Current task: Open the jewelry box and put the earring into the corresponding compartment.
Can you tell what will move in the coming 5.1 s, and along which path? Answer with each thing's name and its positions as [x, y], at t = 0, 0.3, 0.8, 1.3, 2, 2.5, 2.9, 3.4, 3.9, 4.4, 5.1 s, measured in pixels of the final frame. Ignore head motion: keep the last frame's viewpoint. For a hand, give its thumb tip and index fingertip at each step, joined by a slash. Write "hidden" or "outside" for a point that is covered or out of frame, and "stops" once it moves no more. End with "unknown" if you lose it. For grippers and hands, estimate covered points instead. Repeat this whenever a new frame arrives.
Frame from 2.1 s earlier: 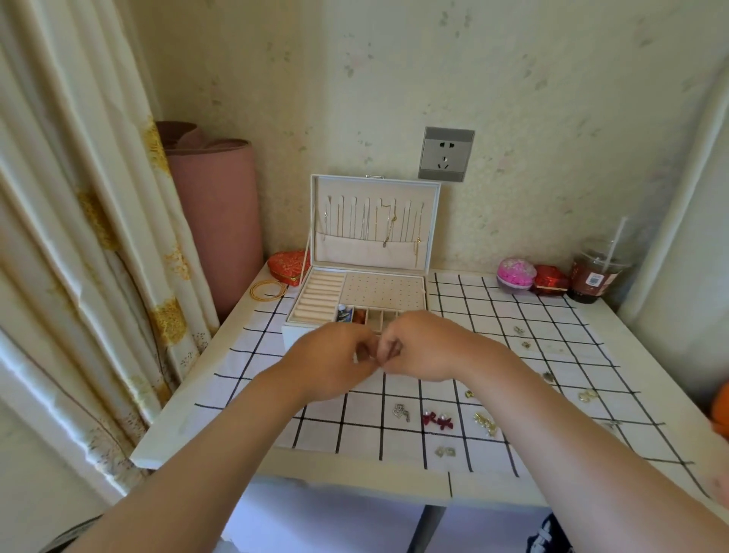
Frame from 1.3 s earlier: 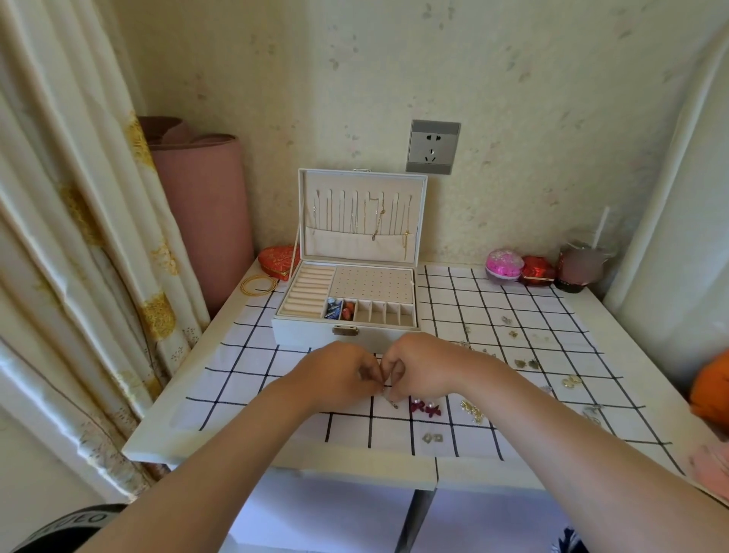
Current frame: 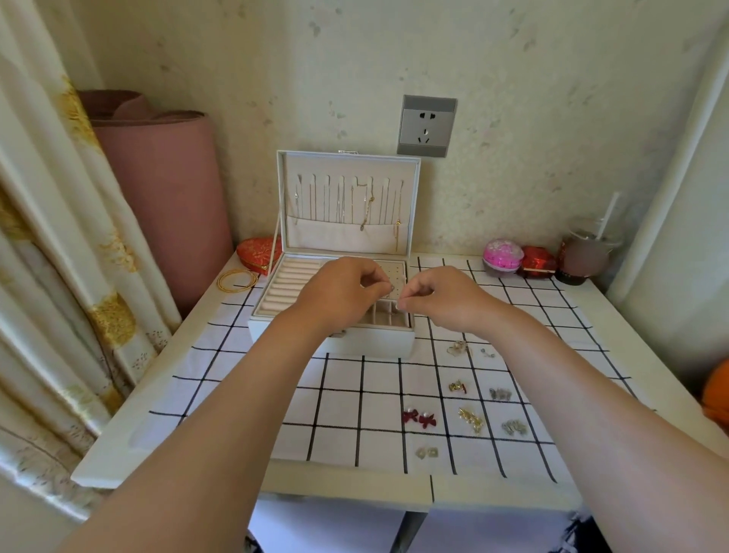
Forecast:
silver earring: [391, 287] [398, 282] [396, 319] stops
silver earring: [400, 307] [400, 323] stops
red bow earring: [427, 420] [427, 420] [427, 420] [427, 420] [435, 392] [413, 319] [381, 267] [320, 241] [325, 276] [322, 278] [322, 283]
left hand: [389, 284]/[390, 289] [398, 282]/[394, 295] [393, 314]/[396, 302] [398, 346]/[394, 344] [420, 406]/[419, 395] [411, 327]/[414, 329] [378, 269]/[384, 277] [319, 240]/[327, 249] [314, 290]/[314, 268] [315, 293]/[314, 266] [321, 289]/[321, 266]
right hand: [396, 304]/[398, 306] [402, 288]/[394, 282] [402, 311]/[397, 317] [406, 382]/[404, 380] [429, 383]/[432, 385] [411, 306]/[413, 319] [384, 278]/[377, 257] [327, 247]/[317, 239] [327, 277]/[320, 274] [328, 280]/[321, 284] [349, 277]/[331, 277]

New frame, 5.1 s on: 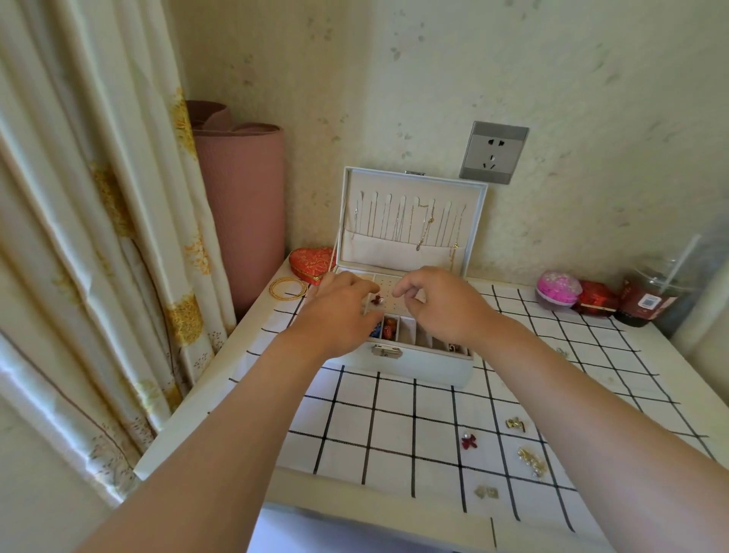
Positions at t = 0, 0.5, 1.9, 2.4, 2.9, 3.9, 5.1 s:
red bow earring: [468, 441] [465, 441] [392, 291] [382, 301] stops
gold pearl cluster earring: [526, 456] [526, 456] [526, 456] [526, 456] [526, 456] [524, 452] [397, 279]
gold pearl cluster earring: [538, 466] [538, 466] [538, 466] [538, 466] [538, 466] [537, 466] [446, 283]
left hand: [381, 307]/[380, 283] [450, 431]/[449, 417] [387, 297]/[391, 295] [376, 309]/[380, 286] [376, 306]/[382, 285] [536, 460]/[537, 435] [395, 281]/[401, 279]
right hand: [409, 297]/[391, 296] [469, 449]/[455, 426] [397, 295]/[395, 288] [387, 301]/[382, 299] [398, 307]/[385, 301] [544, 461]/[542, 461] [448, 287]/[445, 279]

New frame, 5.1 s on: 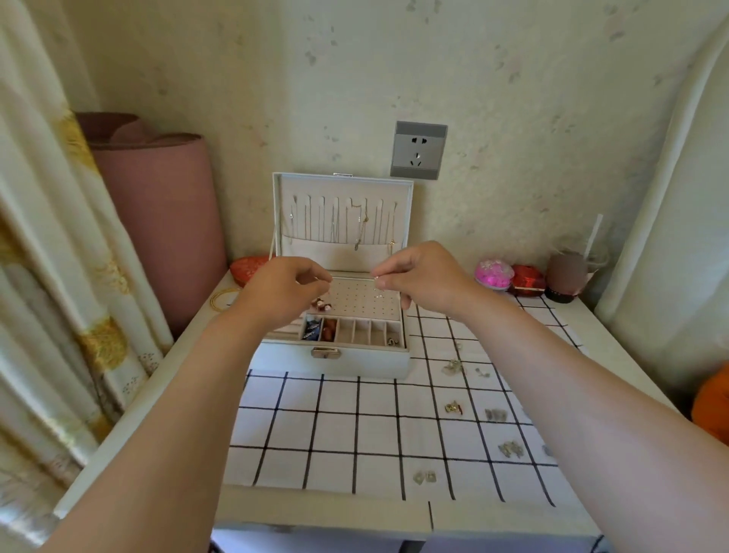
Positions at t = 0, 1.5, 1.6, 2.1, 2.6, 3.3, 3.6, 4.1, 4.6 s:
gold pearl cluster earring: [329, 280] [326, 270] [335, 262] [348, 284] [339, 302] [345, 306] stops
gold pearl cluster earring: [375, 279] [335, 303] stops
left hand: [326, 282]/[332, 280] [321, 261]/[320, 266] [327, 257]/[328, 262] [329, 284]/[337, 279] [321, 309]/[337, 294] [326, 309]/[341, 292] [361, 311]/[368, 299] [448, 402]/[452, 388] [453, 402]/[448, 392]
right hand: [378, 283]/[373, 276] [326, 283]/[325, 260] [325, 275]/[327, 255] [347, 288]/[343, 283] [347, 300]/[338, 302] [356, 308]/[339, 302] [391, 317]/[380, 313] [466, 414]/[452, 396] [462, 396]/[454, 396]

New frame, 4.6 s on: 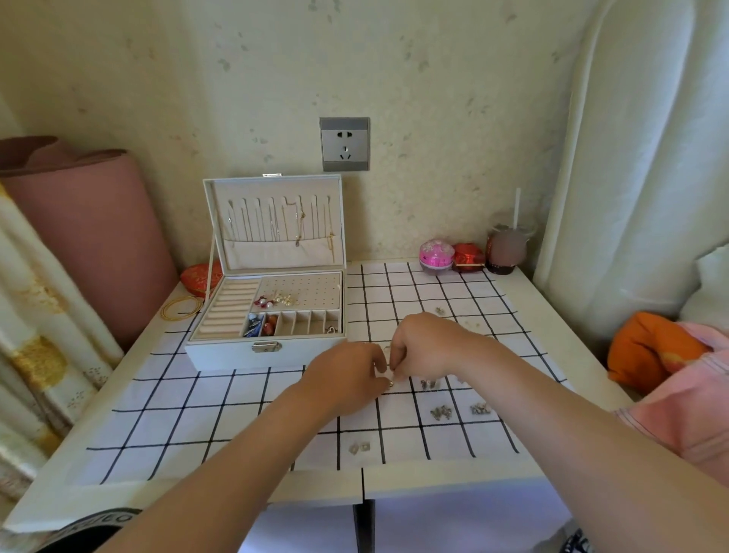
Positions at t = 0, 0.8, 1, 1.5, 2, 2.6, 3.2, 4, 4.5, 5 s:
gold and red earring: [394, 379] [348, 303] [316, 278] [251, 256] [262, 275] [262, 290] stops
gold and red earring: [388, 383] [354, 322] [319, 289] [248, 259] [236, 272] [233, 265] [241, 248] [278, 243] [258, 250] [248, 250]
left hand: [390, 378]/[387, 370] [351, 324]/[358, 323] [320, 288]/[320, 291] [255, 259]/[256, 267] [237, 269]/[236, 266] [229, 260]/[235, 267] [239, 244]/[245, 247] [267, 284]/[281, 288] [266, 252]/[258, 246] [246, 249]/[247, 244]
right hand: [398, 371]/[391, 373] [344, 302]/[346, 295] [312, 277]/[316, 276] [250, 261]/[250, 255] [261, 277]/[257, 277] [264, 284]/[262, 290] [237, 253]/[239, 248] [284, 247]/[277, 243] [265, 250]/[256, 252] [256, 253]/[248, 251]

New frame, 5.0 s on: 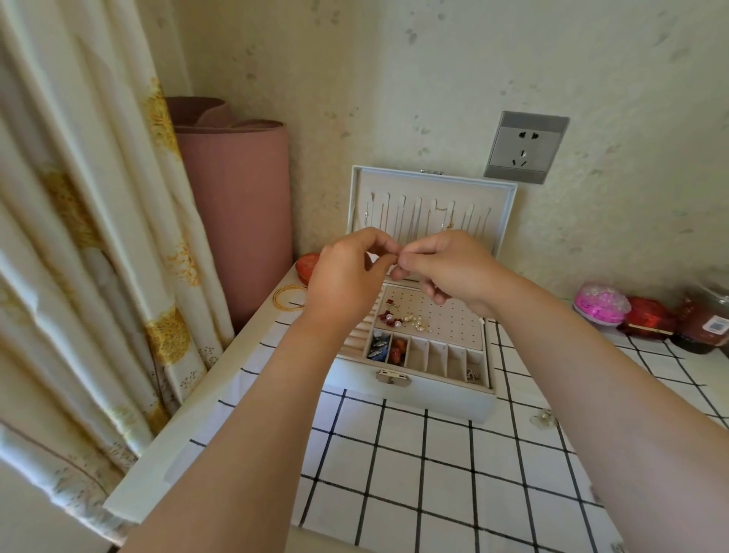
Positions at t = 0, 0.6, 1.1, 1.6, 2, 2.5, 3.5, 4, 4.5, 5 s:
gold and red earring: [398, 258] [402, 264] [396, 301] [398, 306] stops
pale crystal earring: [539, 421] [539, 421] [539, 421] [539, 421] [539, 421] [539, 421] [510, 328] [471, 339] [458, 344] [438, 340]
pale crystal earring: [547, 416] [547, 416] [547, 416] [547, 416] [547, 416] [547, 416] [547, 416] [547, 416] [504, 353] [457, 345]
left hand: [392, 255]/[396, 250] [398, 256]/[404, 255] [375, 297]/[395, 291] [375, 304]/[398, 295] [406, 296]/[413, 281] [553, 390]/[553, 376] [514, 332]/[509, 330] [473, 339]/[463, 339] [457, 352]/[460, 344] [436, 344]/[445, 338]
right hand: [400, 261]/[390, 257] [403, 270]/[399, 266] [400, 306]/[397, 303] [404, 292]/[410, 311] [424, 287]/[417, 295] [574, 410]/[554, 394] [518, 334]/[511, 323] [524, 380]/[509, 370] [499, 352]/[501, 351] [458, 345]/[455, 341]

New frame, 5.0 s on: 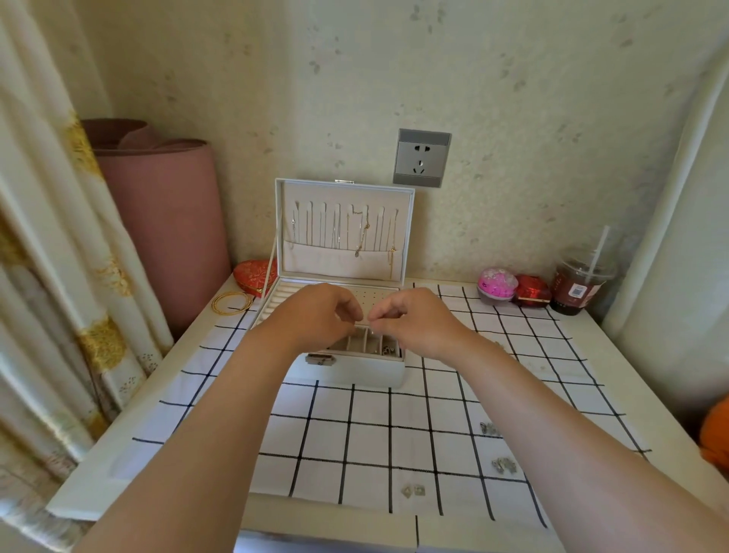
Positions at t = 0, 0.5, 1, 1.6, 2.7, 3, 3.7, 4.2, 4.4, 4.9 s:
pale crystal earring: [358, 324] [370, 339] [374, 345] stops
pale crystal earring: [370, 325] [377, 340] [376, 349] stops
tiny stud earring: hidden hidden hidden [459, 358] [444, 318] [413, 297] [390, 271] [368, 287] [368, 285] [388, 283]
tiny stud earring: hidden hidden hidden [471, 359] [452, 366] [436, 327] [393, 265] [391, 300] [388, 312] hidden
left hand: [355, 327]/[362, 320] [375, 341]/[380, 338] [364, 332]/[372, 324] [433, 326]/[438, 316] [440, 311]/[446, 315] [413, 297]/[420, 293] [394, 273]/[393, 270] [370, 285]/[367, 282] [369, 282]/[366, 282] [384, 275]/[381, 278]
right hand: [372, 325]/[368, 321] [370, 338]/[391, 350] [382, 321]/[378, 334] [474, 322]/[461, 318] [446, 366]/[445, 360] [432, 328]/[430, 328] [392, 263]/[388, 263] [391, 299]/[388, 302] [389, 310]/[386, 314] [387, 294]/[384, 284]

